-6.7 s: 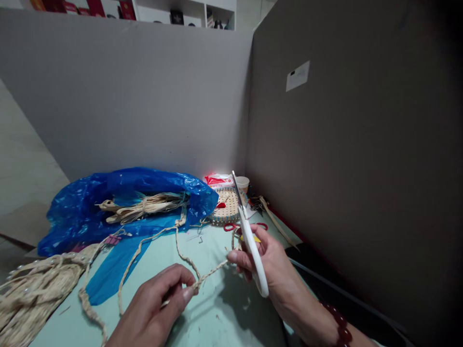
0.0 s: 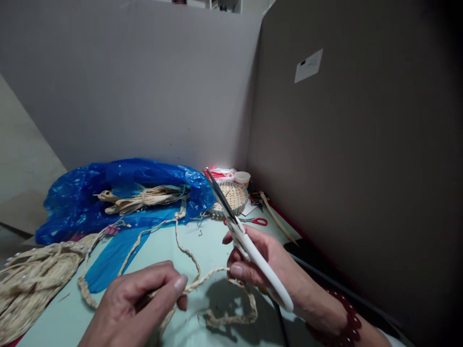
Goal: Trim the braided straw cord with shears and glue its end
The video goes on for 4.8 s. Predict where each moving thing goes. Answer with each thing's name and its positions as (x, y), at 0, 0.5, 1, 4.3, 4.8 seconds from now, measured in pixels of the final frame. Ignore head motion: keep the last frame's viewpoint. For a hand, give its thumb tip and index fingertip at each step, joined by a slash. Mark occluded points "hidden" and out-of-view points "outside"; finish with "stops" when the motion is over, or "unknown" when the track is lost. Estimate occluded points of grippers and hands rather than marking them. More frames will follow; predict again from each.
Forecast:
white-handled shears: (245, 241) (244, 231) (248, 222) (256, 225) (242, 242)
braided straw cord: (194, 284) (206, 291) (165, 243) (200, 284) (208, 293)
right hand: (224, 272)/(226, 247) (231, 263)/(229, 242) (234, 238)/(238, 223) (229, 263)/(239, 233) (220, 281)/(231, 242)

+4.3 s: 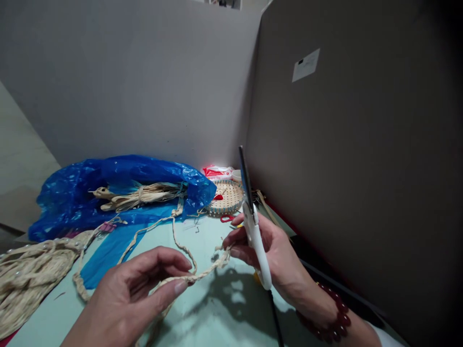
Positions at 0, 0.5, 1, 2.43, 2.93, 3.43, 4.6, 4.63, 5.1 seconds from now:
white-handled shears: (252, 220) (238, 236) (237, 228) (220, 248) (222, 249) (240, 242) (228, 246) stops
braided straw cord: (197, 277) (204, 286) hidden (160, 249) (164, 250) (168, 251) (159, 249) (159, 249) (171, 251)
right hand: (225, 257)/(235, 228) (216, 274)/(227, 237) (227, 249)/(228, 229) (250, 261)/(225, 229) (248, 252)/(227, 229) (243, 244)/(233, 235) (256, 247)/(232, 226) (256, 248)/(232, 226) (252, 250)/(230, 226)

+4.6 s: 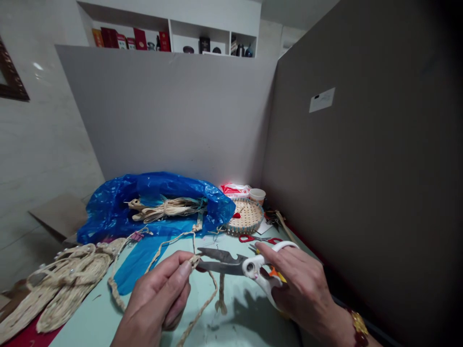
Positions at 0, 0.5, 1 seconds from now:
braided straw cord: (195, 261) (205, 265) (205, 263)
left hand: (195, 255)/(203, 265) (205, 264)/(211, 265) (206, 267)/(217, 266)
right hand: (281, 273)/(256, 247) (276, 275)/(255, 247) (275, 277)/(254, 261)

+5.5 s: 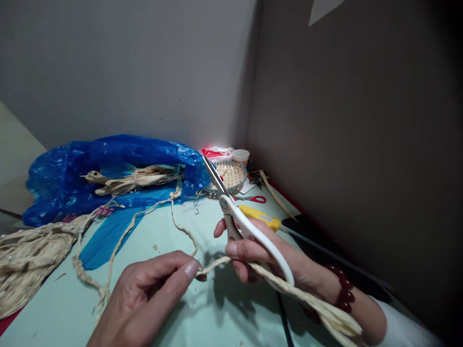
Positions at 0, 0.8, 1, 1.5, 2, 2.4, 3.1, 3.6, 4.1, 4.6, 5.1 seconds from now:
white-handled shears: (237, 216) (236, 216) (229, 229) (218, 242) (212, 254) (211, 256) (231, 229) (246, 210) (247, 208) (256, 197) (257, 192)
braided straw cord: (205, 270) (198, 255) (192, 254) (163, 249) (160, 252) (153, 252) (166, 248) (168, 228) (171, 235) (176, 233) (193, 259)
left hand: (198, 258)/(200, 289) (193, 248)/(194, 257) (188, 245)/(188, 257) (152, 231)/(159, 247) (152, 233)/(162, 253) (148, 240)/(157, 263) (157, 233)/(163, 248) (154, 222)/(156, 223) (153, 229)/(156, 233) (157, 227)/(161, 242) (191, 264)/(195, 263)
right hand: (224, 247)/(218, 233) (224, 243)/(219, 235) (217, 257)/(214, 252) (210, 311)/(215, 258) (213, 308)/(212, 260) (219, 305)/(213, 267) (210, 259)/(213, 244) (223, 245)/(226, 217) (222, 247)/(228, 218) (230, 220)/(239, 207) (237, 209)/(245, 200)

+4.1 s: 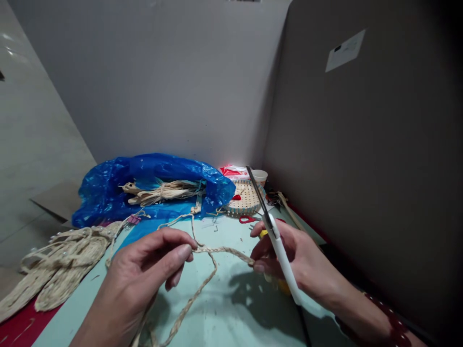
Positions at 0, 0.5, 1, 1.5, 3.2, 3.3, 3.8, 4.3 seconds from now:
white-handled shears: (273, 231) (281, 221) (282, 216) (268, 236) (249, 265) (249, 266) (264, 237) (272, 240)
braided straw cord: (204, 250) (208, 248) (222, 276) (203, 249) hidden hidden hidden (229, 276)
left hand: (192, 242)/(193, 246) (198, 241)/(197, 256) (225, 280)/(225, 280) (210, 256)/(204, 252) unknown
right hand: (249, 268)/(253, 240) (256, 241)/(263, 229) (262, 231)/(269, 222) (266, 252)/(262, 223) (279, 272)/(250, 233) (280, 271)/(250, 234) (248, 257)/(248, 244) (247, 294)/(245, 248)

